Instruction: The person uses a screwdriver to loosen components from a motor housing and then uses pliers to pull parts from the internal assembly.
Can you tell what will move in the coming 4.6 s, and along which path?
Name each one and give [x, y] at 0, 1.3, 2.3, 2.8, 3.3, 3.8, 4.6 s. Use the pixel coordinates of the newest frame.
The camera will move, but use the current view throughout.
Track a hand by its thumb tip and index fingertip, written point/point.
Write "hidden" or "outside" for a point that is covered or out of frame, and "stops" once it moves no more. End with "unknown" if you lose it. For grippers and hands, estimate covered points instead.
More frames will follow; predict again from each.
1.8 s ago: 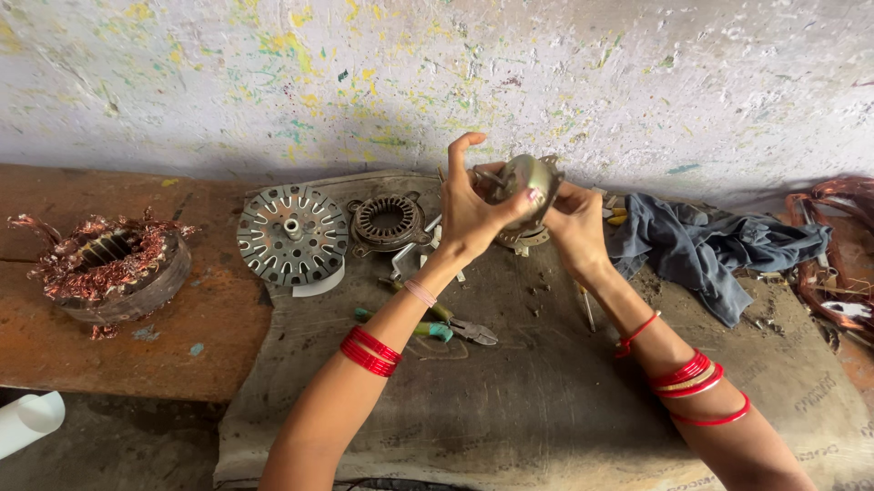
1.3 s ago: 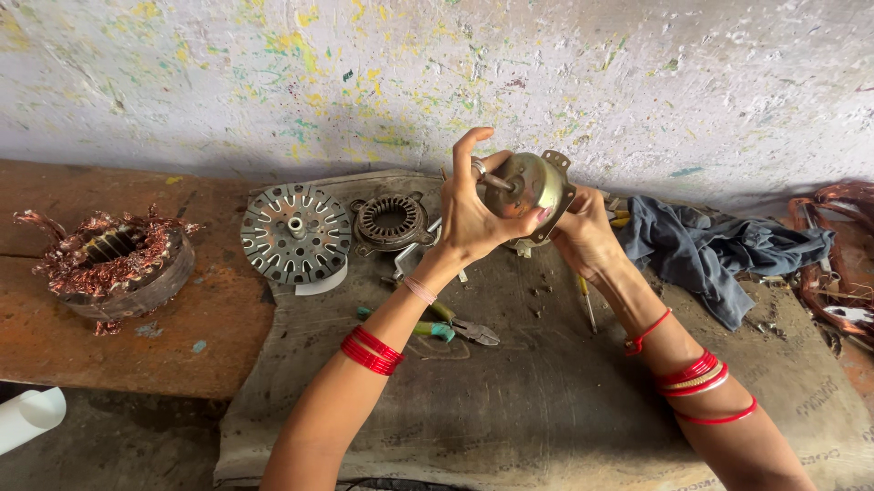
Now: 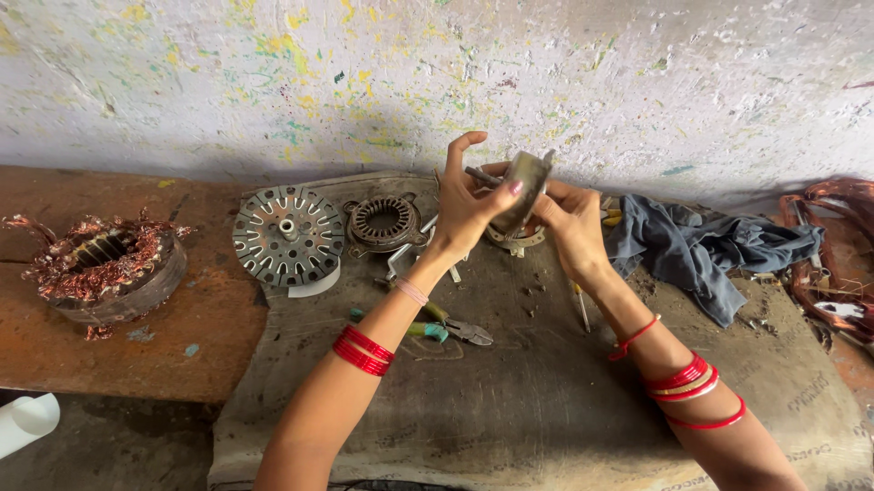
metal motor cover with rotor shaft: [520, 192] [512, 193] [538, 187] [537, 178] [534, 181] [531, 181] [527, 180]
left hand: [512, 192]/[485, 143] [509, 184]/[487, 143] [549, 223]/[507, 135] [530, 203]/[488, 145] [520, 197]/[514, 148] [522, 188]/[510, 164] [528, 207]/[505, 146]
right hand: [529, 197]/[519, 196] [509, 213]/[521, 184] [540, 206]/[547, 178] [529, 200]/[559, 177] [521, 205]/[553, 179] [522, 210]/[544, 169] [524, 207]/[543, 178]

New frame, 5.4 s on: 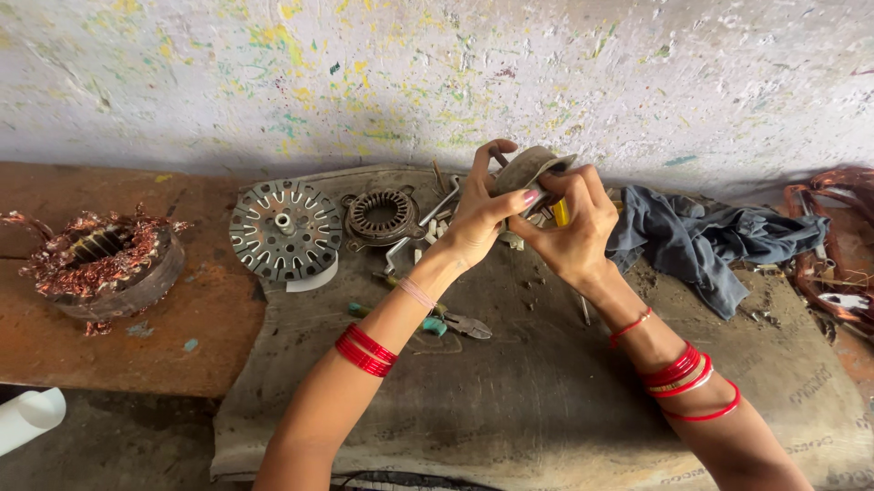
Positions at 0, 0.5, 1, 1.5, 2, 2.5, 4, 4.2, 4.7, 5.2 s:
metal motor cover with rotor shaft: [529, 175] [413, 144] [416, 173] [421, 175] [407, 178] stops
flanged metal motor housing cup: [512, 227] [512, 227] [507, 211] [504, 210] [520, 190] [509, 202] [501, 195] [500, 191] [458, 158] [499, 185]
small copper-wound stator: hidden [518, 200] [514, 201] [513, 202] [529, 187] [522, 201] [510, 172] [510, 172] [472, 145] [511, 173]
left hand: [527, 200]/[512, 147] [441, 157]/[365, 93] [448, 193]/[382, 115] [462, 193]/[413, 137] [495, 161]/[482, 136] [522, 201]/[511, 174] [505, 187]/[511, 193] [522, 207]/[468, 153] [501, 181]/[440, 108] [527, 210]/[492, 129]
right hand: [519, 205]/[546, 180] [577, 164]/[569, 147] [498, 240]/[524, 169] [493, 241]/[520, 159] [500, 224]/[568, 137] [494, 236]/[547, 164] [538, 186]/[539, 169] [541, 184]/[541, 170] [511, 216]/[519, 220] [454, 348]/[450, 280]

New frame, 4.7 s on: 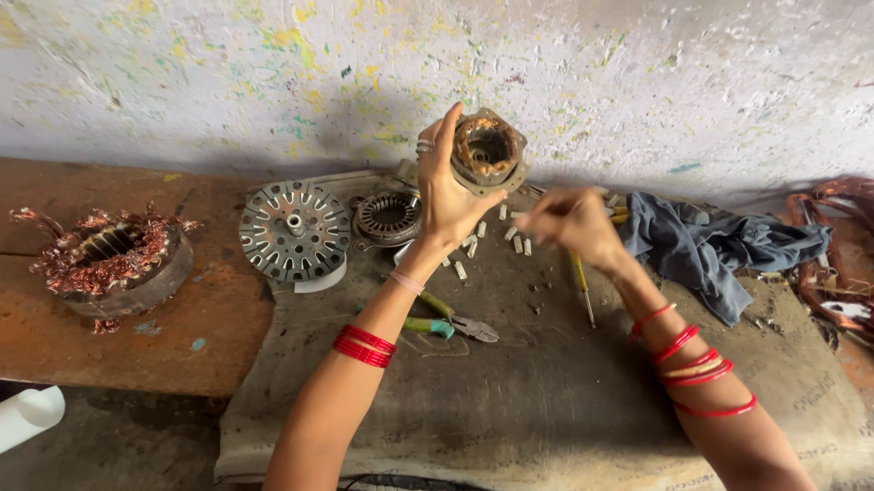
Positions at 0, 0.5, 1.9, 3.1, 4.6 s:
flanged metal motor housing cup: [488, 157] [524, 184] [507, 173] [540, 244] [527, 218]
small copper-wound stator: [486, 147] [525, 176] [506, 162] [540, 235] [524, 211]
green-handled cutting pliers: [452, 323] [452, 324] [604, 190] [656, 156] [626, 194]
left hand: [513, 184]/[457, 109] [539, 213]/[508, 131] [524, 201]/[482, 123] [550, 287]/[526, 181] [547, 255]/[508, 154]
right hand: [521, 219]/[529, 223] [463, 348]/[459, 281] [600, 166]/[613, 162] [642, 143]/[633, 154] [628, 192]/[618, 181]

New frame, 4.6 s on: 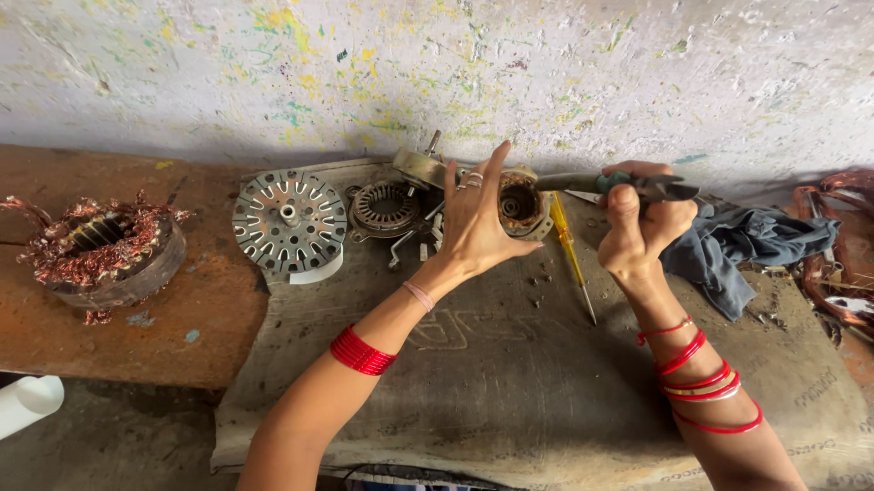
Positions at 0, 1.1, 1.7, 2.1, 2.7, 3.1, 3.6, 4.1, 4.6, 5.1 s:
flanged metal motor housing cup: [520, 210] [519, 208] [520, 206] [526, 224] [524, 230] [526, 233] [527, 232] [522, 204] [509, 200] [526, 212]
small copper-wound stator: [518, 203] [515, 203] [518, 203] [525, 221] [521, 223] [525, 225] [526, 225] [505, 194] [476, 203] [515, 213]
green-handled cutting pliers: [621, 185] [579, 192] [575, 183] [586, 189] [632, 167] [633, 165] [634, 162] [655, 159] [670, 158] [666, 158]
left hand: [541, 247]/[500, 143] [540, 251]/[497, 145] [539, 249]/[504, 145] [545, 266]/[512, 155] [519, 267]/[524, 176] [519, 264]/[538, 174] [518, 262]/[540, 182] [527, 220]/[487, 147] [477, 177]/[483, 177] [533, 248]/[527, 180]
right hand: [623, 184]/[613, 172] [570, 190]/[564, 183] [572, 189]/[569, 182] [589, 183]/[575, 177] [645, 153]/[623, 159] [650, 151]/[627, 157] [651, 148]/[628, 157] [676, 149]/[648, 153] [698, 146]/[666, 149] [686, 144]/[654, 150]

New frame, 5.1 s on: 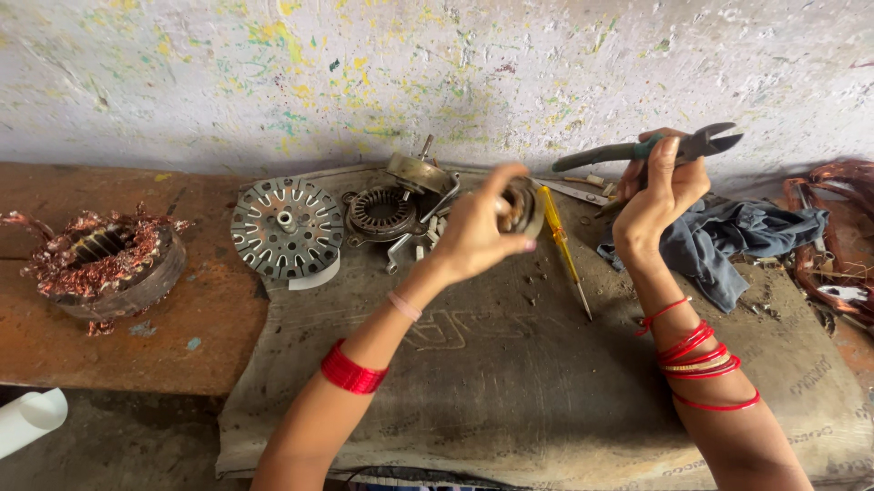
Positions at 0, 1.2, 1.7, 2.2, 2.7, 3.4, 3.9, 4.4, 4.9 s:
flanged metal motor housing cup: [522, 209] [523, 230] [524, 227] [523, 218] [519, 206] [518, 211] [520, 209] [518, 203] [519, 214]
green-handled cutting pliers: [655, 150] [595, 166] [583, 171] [584, 191] [579, 194] [596, 206] [571, 193] [558, 193] [614, 200]
left hand: [530, 244]/[522, 177] [532, 256]/[511, 162] [534, 255]/[514, 159] [531, 241]/[515, 164] [530, 232]/[511, 168] [527, 228]/[507, 167] [528, 232]/[509, 176] [532, 231]/[511, 173] [527, 234]/[511, 181]
right hand: [674, 136]/[644, 143] [601, 150]/[584, 164] [581, 163]/[572, 166] [577, 183]/[564, 181] [581, 191]/[573, 183] [577, 197]/[570, 187] [569, 191]/[563, 178] [562, 198]/[560, 186] [603, 201]/[596, 183]

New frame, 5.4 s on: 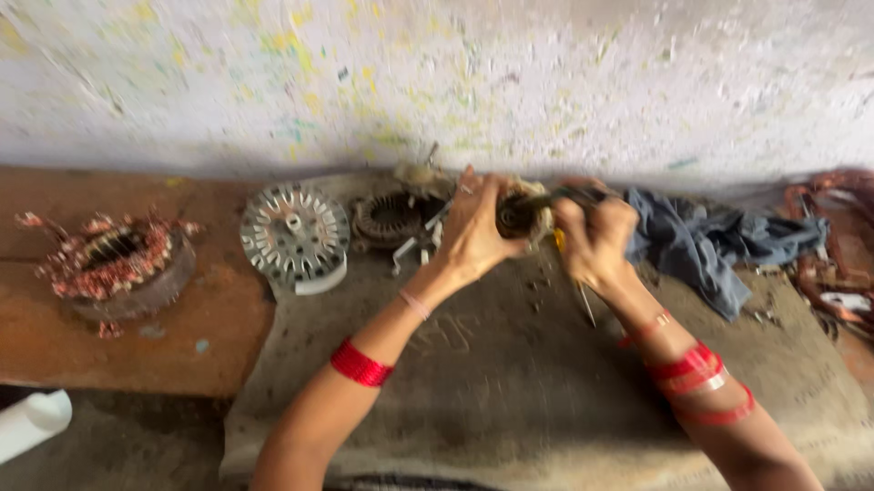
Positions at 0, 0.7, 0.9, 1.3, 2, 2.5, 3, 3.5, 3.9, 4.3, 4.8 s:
flanged metal motor housing cup: [523, 215] [522, 218] [523, 219] [525, 222] [520, 214] [527, 218] [522, 224] [506, 232] [506, 232] [506, 232] hidden
small copper-wound stator: [518, 214] [518, 215] [518, 216] [520, 221] [517, 212] [523, 217] [522, 218] [521, 203] [507, 191] [506, 193] [513, 198]
green-handled cutting pliers: [574, 198] [592, 207] [572, 198] [587, 211] [564, 190] [575, 205] [639, 189] [609, 206] [586, 236] [596, 250] [596, 250]
left hand: [532, 243]/[512, 188] [529, 239]/[513, 189] [534, 242]/[514, 192] [531, 243]/[512, 196] [532, 238]/[512, 190] [546, 238]/[522, 198] [532, 247]/[514, 196] [513, 209]/[481, 186] [474, 170]/[501, 176] [475, 171]/[509, 183] [478, 171]/[517, 183]
right hand: [568, 200]/[566, 194] [589, 205]/[579, 192] [567, 194]/[562, 200] [583, 203]/[570, 197] [563, 204]/[564, 209] [560, 205]/[562, 201] [659, 199]/[635, 184] [599, 182]/[598, 212] [575, 214]/[602, 229] [587, 168]/[578, 162] [495, 242]/[536, 151]

